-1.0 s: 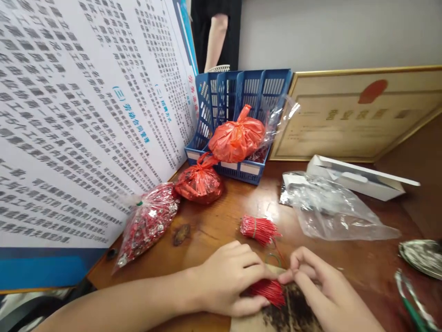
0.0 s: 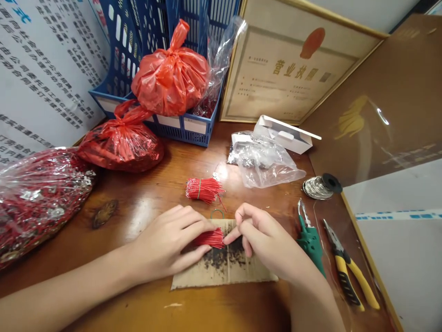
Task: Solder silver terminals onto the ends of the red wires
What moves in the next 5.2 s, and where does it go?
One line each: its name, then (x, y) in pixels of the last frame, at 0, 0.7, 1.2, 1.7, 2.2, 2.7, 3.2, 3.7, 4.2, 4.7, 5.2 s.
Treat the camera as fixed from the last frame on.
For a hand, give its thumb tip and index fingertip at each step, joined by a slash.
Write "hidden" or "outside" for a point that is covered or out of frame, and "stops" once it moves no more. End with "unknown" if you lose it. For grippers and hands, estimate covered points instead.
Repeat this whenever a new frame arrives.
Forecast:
green rubber band: (216, 215) (216, 215) (220, 214) (224, 207) (246, 195) (244, 194) stops
left hand: (207, 242)/(217, 230) (209, 258)/(216, 223) (209, 265)/(214, 223) (202, 233)/(205, 217) (204, 203)/(206, 172) (203, 202)/(207, 183) (200, 198)/(204, 178) (195, 193)/(198, 184) (196, 193)/(202, 180) (198, 194)/(204, 184) (199, 194)/(205, 185)
right hand: (237, 223)/(239, 230) (246, 215)/(237, 216) (238, 218)/(221, 217) (229, 215)/(223, 220) (244, 197)/(244, 195) (221, 201)/(217, 201) (220, 230)/(215, 236) (231, 203)/(230, 212) (216, 208)/(213, 205) (218, 191)/(206, 188) (220, 191)/(215, 192)

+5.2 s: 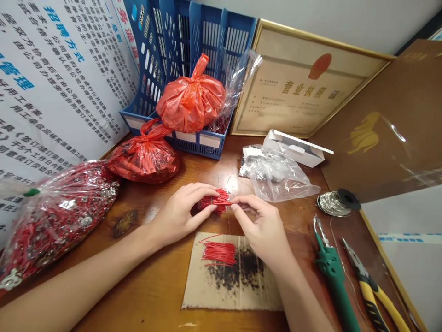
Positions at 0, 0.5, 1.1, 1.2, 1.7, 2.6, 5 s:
small pinch of red wires: (221, 200) (220, 200) (227, 199) (229, 200) (218, 240) hidden hidden
clear plastic bag of silver terminals: (276, 173) (276, 173) (276, 173) (276, 173) (276, 173) (276, 173) (285, 163)
left hand: (214, 207)/(219, 198) (214, 206)/(219, 196) (214, 206)/(218, 197) (213, 205)/(218, 195) (215, 247)/(220, 229) (218, 260)/(224, 247) (217, 254)/(222, 241)
right hand: (235, 205)/(229, 206) (230, 204)/(225, 203) (237, 201)/(234, 201) (240, 202)/(237, 202) (234, 239)/(228, 244) (246, 237)/(240, 243) (252, 164)/(256, 159)

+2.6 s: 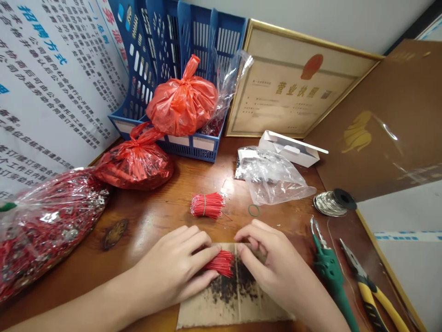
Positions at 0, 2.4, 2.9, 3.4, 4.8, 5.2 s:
clear plastic bag of silver terminals: (271, 176) (281, 164) (281, 163) (279, 158) (284, 161) (284, 161)
handful of silver terminals: hidden hidden hidden (294, 149) (245, 270) (244, 270)
right hand: (243, 243)/(237, 249) (249, 165)/(252, 160) (252, 161)/(257, 157) (300, 146)/(302, 162) (252, 259)/(247, 254) (262, 265)/(253, 248)

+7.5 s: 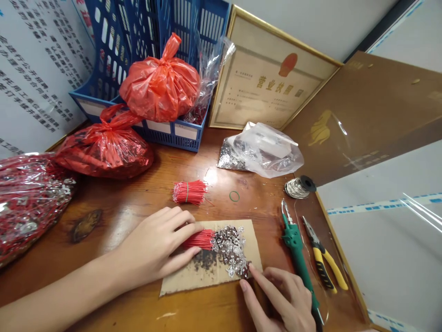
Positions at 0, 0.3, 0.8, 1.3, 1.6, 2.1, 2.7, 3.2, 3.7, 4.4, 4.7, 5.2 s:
right hand: (250, 278)/(252, 267) (247, 266)/(246, 257) (252, 270)/(259, 255) (238, 268)/(247, 246) (235, 261)/(233, 246) (228, 244)/(219, 237) (224, 239)/(218, 236) (239, 242)/(233, 234) (255, 274)/(256, 269) (257, 288)/(249, 269) (254, 298)/(239, 271) (238, 296)/(223, 265)

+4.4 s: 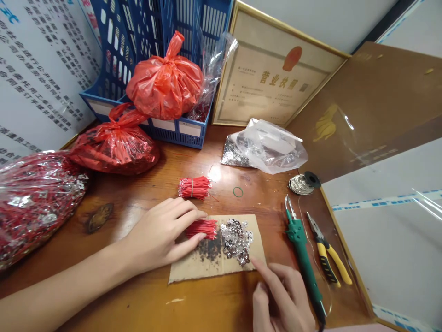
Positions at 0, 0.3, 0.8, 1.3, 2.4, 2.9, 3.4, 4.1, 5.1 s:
green soldering iron: (297, 234) (297, 234) (297, 234) (297, 234) (271, 273) (281, 277) (325, 262) (297, 247) (294, 244)
left hand: (201, 232)/(205, 220) (201, 234)/(205, 222) (200, 233)/(207, 224) (195, 231)/(199, 235) (290, 297)/(265, 266) (312, 301)/(280, 276) (260, 322)/(249, 316) (220, 257)/(226, 257) (216, 249)/(219, 245)
right hand: (260, 279)/(252, 260) (257, 288)/(243, 263) (242, 285)/(227, 256) (305, 269)/(311, 260) unknown

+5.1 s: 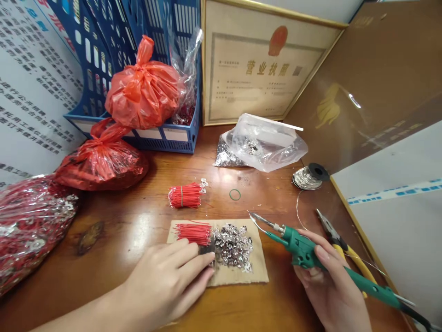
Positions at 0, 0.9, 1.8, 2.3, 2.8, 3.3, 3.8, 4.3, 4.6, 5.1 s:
green soldering iron: (304, 249) (306, 248) (307, 257) (304, 257) (302, 258) (301, 257) (298, 254) stops
left hand: (208, 264)/(214, 258) (190, 235)/(191, 235) (188, 231)/(189, 233) (192, 239)/(196, 239) (193, 238)/(197, 239) (194, 246)/(198, 245) (195, 247)/(201, 222) (194, 242)/(200, 228) (194, 243)/(203, 228) (195, 244)/(204, 227)
right hand: (313, 244)/(299, 232) (316, 247)/(301, 232) (320, 256)/(304, 239) (313, 252)/(292, 238) (308, 250)/(295, 242) (309, 251)/(294, 240) stops

